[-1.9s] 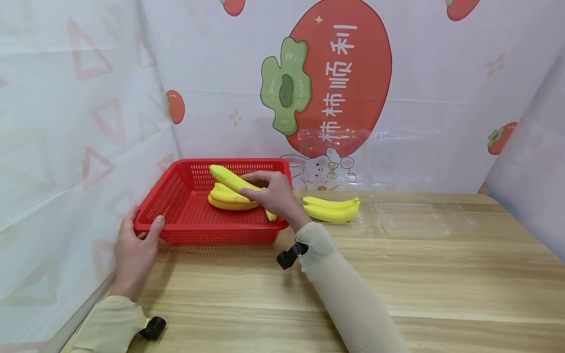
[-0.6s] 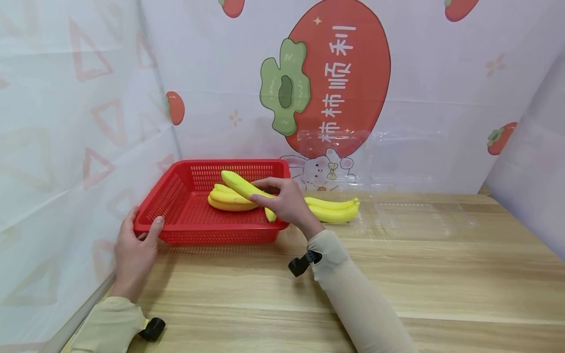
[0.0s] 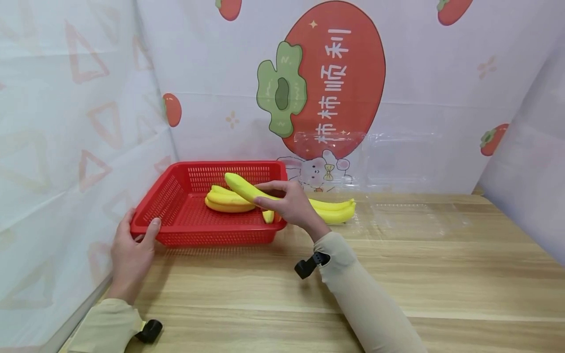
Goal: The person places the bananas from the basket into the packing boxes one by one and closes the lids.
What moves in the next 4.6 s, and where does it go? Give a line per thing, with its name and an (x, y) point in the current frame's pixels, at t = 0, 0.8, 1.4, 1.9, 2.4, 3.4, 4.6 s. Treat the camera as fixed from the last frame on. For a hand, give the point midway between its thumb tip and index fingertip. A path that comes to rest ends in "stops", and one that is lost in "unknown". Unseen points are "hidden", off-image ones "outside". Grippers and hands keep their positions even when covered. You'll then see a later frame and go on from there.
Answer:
yellow banana: (252, 192) (269, 193) (298, 188) (318, 180) (329, 177) (331, 180) (326, 195)
right hand: (252, 194) (271, 194) (298, 188) (320, 181) (331, 178) (334, 181) (327, 196)

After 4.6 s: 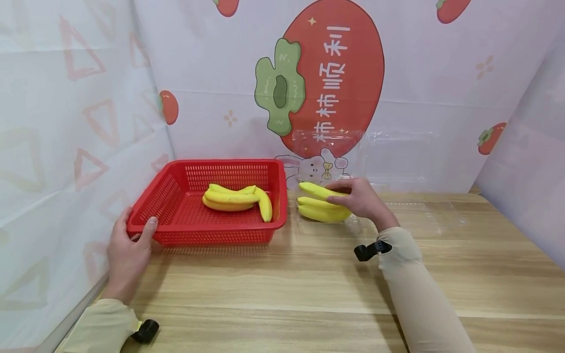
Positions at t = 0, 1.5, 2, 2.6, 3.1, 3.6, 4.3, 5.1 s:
yellow banana: (324, 194) (322, 205) (321, 212) (321, 213) (327, 224) stops
right hand: (326, 195) (325, 206) (325, 212) (323, 212) (324, 209) (330, 193) stops

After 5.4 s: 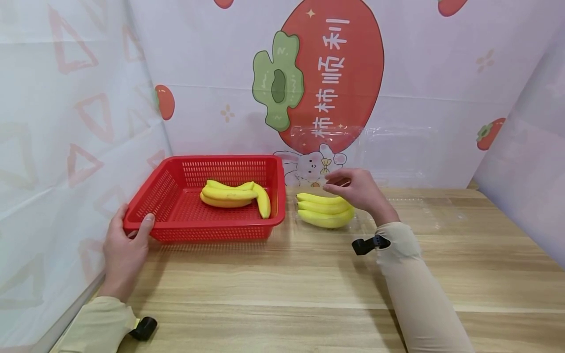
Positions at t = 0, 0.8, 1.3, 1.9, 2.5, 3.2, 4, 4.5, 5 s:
right hand: (325, 185) (307, 184) (295, 181) (282, 179) (264, 182) (245, 187) (243, 191) (240, 195) (238, 193)

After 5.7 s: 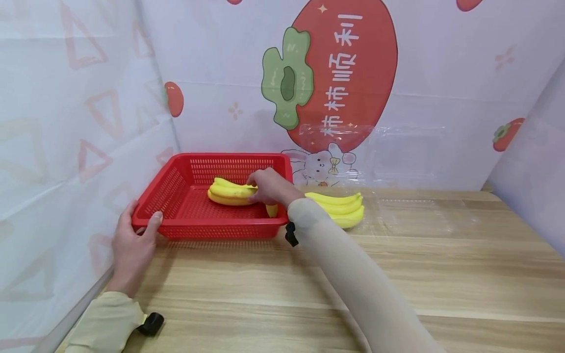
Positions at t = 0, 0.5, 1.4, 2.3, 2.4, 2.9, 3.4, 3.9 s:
yellow banana: (235, 192) (235, 192) (234, 212) (232, 214) (232, 214) (229, 214) (220, 205) (222, 190)
right hand: (245, 194) (248, 198) (252, 211) (251, 214) (251, 216) (247, 219) (237, 202) (238, 186)

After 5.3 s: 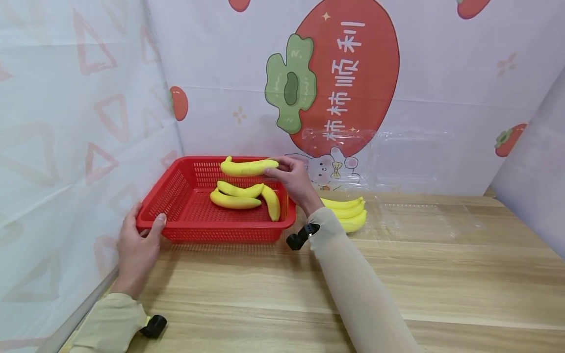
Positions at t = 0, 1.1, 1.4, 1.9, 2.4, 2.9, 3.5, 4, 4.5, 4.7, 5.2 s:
yellow banana: (248, 169) (257, 179) (259, 176) (272, 169) (289, 165) (309, 166) (341, 168) (354, 168) (351, 171) (350, 173) (345, 183)
right hand: (264, 164) (273, 175) (277, 172) (291, 166) (309, 161) (330, 160) (362, 165) (376, 166) (373, 168) (371, 171) (365, 178)

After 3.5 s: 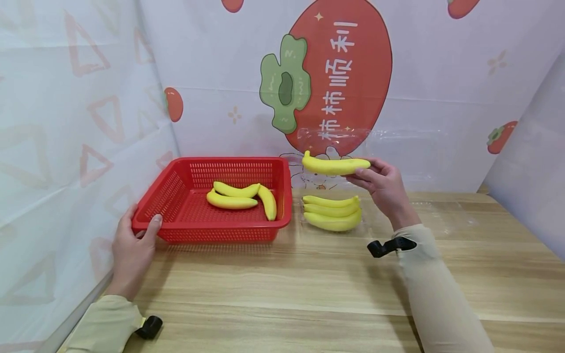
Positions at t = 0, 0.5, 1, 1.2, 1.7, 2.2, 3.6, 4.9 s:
yellow banana: (335, 167) (348, 167) (346, 170) (345, 172) (340, 182) (336, 188) stops
right hand: (356, 164) (370, 165) (367, 167) (365, 169) (359, 176) stops

